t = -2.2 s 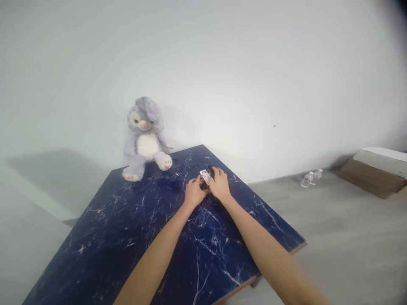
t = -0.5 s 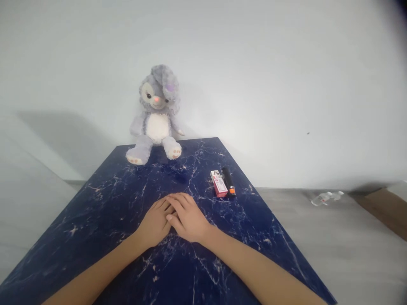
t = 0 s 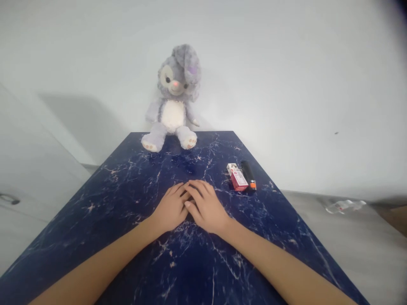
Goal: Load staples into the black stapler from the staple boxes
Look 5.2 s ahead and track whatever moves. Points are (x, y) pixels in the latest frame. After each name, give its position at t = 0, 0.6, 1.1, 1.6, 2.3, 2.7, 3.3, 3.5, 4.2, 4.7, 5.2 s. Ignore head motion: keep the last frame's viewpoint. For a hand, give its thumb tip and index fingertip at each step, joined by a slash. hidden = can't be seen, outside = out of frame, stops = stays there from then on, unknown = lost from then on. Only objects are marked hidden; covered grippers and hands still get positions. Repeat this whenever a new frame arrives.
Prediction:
black stapler with orange button: (249, 176) (246, 171) (210, 184) (158, 179) (153, 178) (153, 179) (153, 181) (154, 182) (156, 182) (152, 181) (149, 182)
red and white staple box: (240, 178) (240, 178) (201, 186) (152, 178) (147, 170) stops
red and white staple box: (241, 186) (241, 186) (200, 196) hidden hidden hidden hidden hidden hidden hidden hidden
small white staple box: (233, 169) (233, 169) (200, 175) (156, 169) stops
left hand: (188, 202)/(196, 190) (145, 186)/(146, 175) (154, 196)/(159, 184) (138, 185)/(142, 178) (141, 188)/(141, 183) (140, 187)/(140, 184) (142, 190)/(141, 183) (141, 190)/(141, 183) (143, 192)/(144, 183) (140, 191)/(139, 183) (137, 191)/(135, 184)
right hand: (189, 203)/(185, 189) (245, 171)/(245, 176) (209, 182)/(220, 169) (171, 174)/(173, 164) (167, 185)/(167, 166) (167, 182)/(165, 174) (168, 183)/(167, 181) (166, 184)/(168, 183) (169, 184)/(172, 183) (174, 181)/(175, 180) (172, 186)/(165, 181)

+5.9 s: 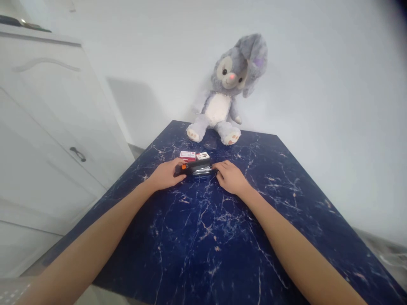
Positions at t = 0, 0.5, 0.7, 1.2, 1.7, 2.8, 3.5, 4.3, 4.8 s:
red and white staple box: (188, 154) (188, 154) (188, 154) (188, 154) (188, 154) (182, 159) (176, 157) (169, 155) (169, 156)
left hand: (185, 176)/(185, 165) (185, 175)/(188, 164) (187, 175)/(186, 167) (198, 191)/(200, 164) (199, 189)/(199, 163) (178, 164)/(180, 155) (178, 161)/(175, 152) (168, 161)/(168, 153) (184, 168)/(183, 157)
right hand: (220, 173)/(212, 170) (223, 164)/(222, 161) (233, 160)/(230, 159) (220, 160)/(216, 155) (211, 166)/(205, 166) (216, 161)/(210, 167) (215, 158)/(214, 157) (214, 159)/(212, 157) (209, 160)/(206, 154)

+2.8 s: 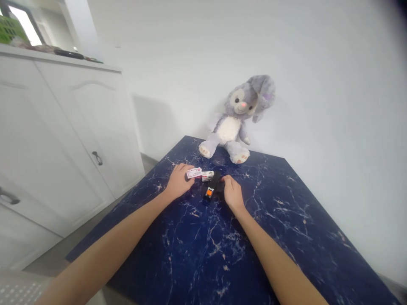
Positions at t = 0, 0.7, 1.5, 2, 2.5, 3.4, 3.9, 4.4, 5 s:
red and white staple box: (194, 173) (189, 171) (184, 168) stops
red and white staple box: hidden (194, 173) (194, 173) (199, 174) (202, 178) (199, 179) (195, 178) (197, 179) (202, 176)
left hand: (192, 177)/(194, 169) (191, 175)/(189, 165) (183, 173)/(183, 166) (198, 182)/(197, 171) (198, 178)/(199, 177) (197, 175)/(195, 176) (194, 176)/(190, 176) (194, 177)/(192, 177) (201, 181)/(202, 172)
right hand: (228, 178)/(221, 184) (226, 175)/(225, 174) (225, 176)/(223, 174) (221, 177)/(219, 170) (220, 178)/(217, 172) (209, 185)/(206, 181) (212, 185)/(203, 179) (210, 179)/(203, 179) (212, 177)/(208, 171)

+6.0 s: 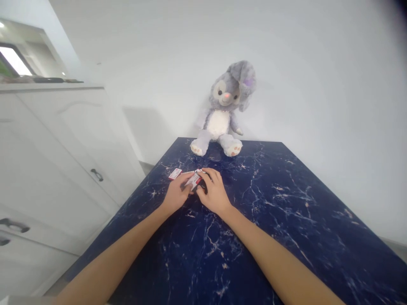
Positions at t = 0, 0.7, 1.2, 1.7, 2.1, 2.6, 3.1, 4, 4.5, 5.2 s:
red and white staple box: (194, 180) (198, 183) (195, 184) (184, 177) (185, 177) (182, 178) (179, 182) (175, 189) stops
small white staple box: (199, 173) (199, 173) (199, 173) (199, 173) (199, 173) (199, 173) (199, 173) (174, 166) (173, 169) (172, 174)
left hand: (195, 185)/(195, 174) (196, 185)/(198, 177) (197, 184)/(198, 176) (187, 177)/(187, 171) (182, 179)/(183, 174) (186, 182)/(184, 173) (188, 186)/(193, 177) (176, 170)/(174, 163) (180, 185)/(184, 179) (174, 177)/(175, 171)
right hand: (202, 186)/(197, 172) (208, 177)/(206, 172) (205, 178)/(202, 176) (207, 179)/(206, 169) (210, 176)/(213, 168) (202, 180)/(210, 167) (207, 179)/(207, 175) stops

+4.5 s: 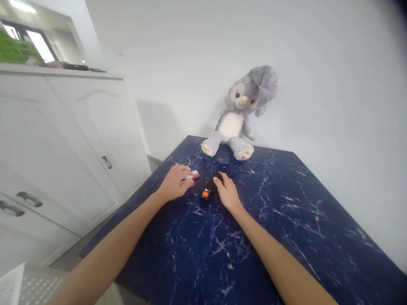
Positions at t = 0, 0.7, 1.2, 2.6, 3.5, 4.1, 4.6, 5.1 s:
black stapler with orange button: (211, 187) (210, 187) hidden (209, 190) (223, 200) (242, 213) (243, 212) (241, 207)
red and white staple box: (190, 183) (190, 183) (190, 183) (190, 184) hidden hidden hidden (207, 201)
red and white staple box: (193, 175) (193, 175) (193, 175) hidden (246, 242) stops
small white staple box: (185, 165) (183, 170) (216, 207) (230, 234) stops
left hand: (191, 182)/(195, 176) (185, 173)/(185, 168) (216, 212)/(221, 197) (193, 190)/(192, 182) (215, 202)/(224, 196) (223, 215)/(230, 207) (223, 215)/(224, 208) (216, 210)/(216, 202)

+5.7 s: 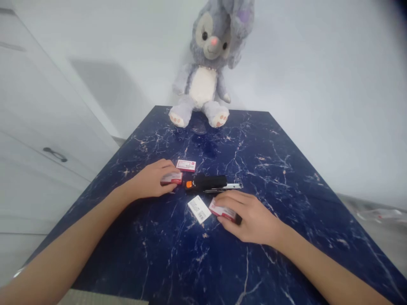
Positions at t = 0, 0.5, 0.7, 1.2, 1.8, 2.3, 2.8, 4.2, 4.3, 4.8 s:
red and white staple box: (172, 178) hidden hidden hidden hidden hidden (224, 213) stops
red and white staple box: (223, 210) (203, 207) (206, 200) (211, 204) (199, 195) (200, 201) (197, 190) (213, 205) (211, 201) (212, 200)
left hand: (175, 183)/(180, 173) (202, 212)/(208, 193) (197, 199)/(208, 189) (199, 201)/(207, 195) (192, 187)/(189, 188) (192, 196)/(189, 194) (188, 183)/(188, 181) (199, 213)/(210, 202) (198, 207)/(208, 200) (201, 213)/(213, 200)
right hand: (224, 216)/(215, 207) (216, 221)/(214, 206) (220, 214)/(218, 206) (219, 215)/(218, 191) (225, 211)/(221, 198) (227, 210)/(218, 200) (230, 207)/(222, 196) (234, 192)/(232, 191) (235, 191)/(233, 190) (237, 191)/(237, 191)

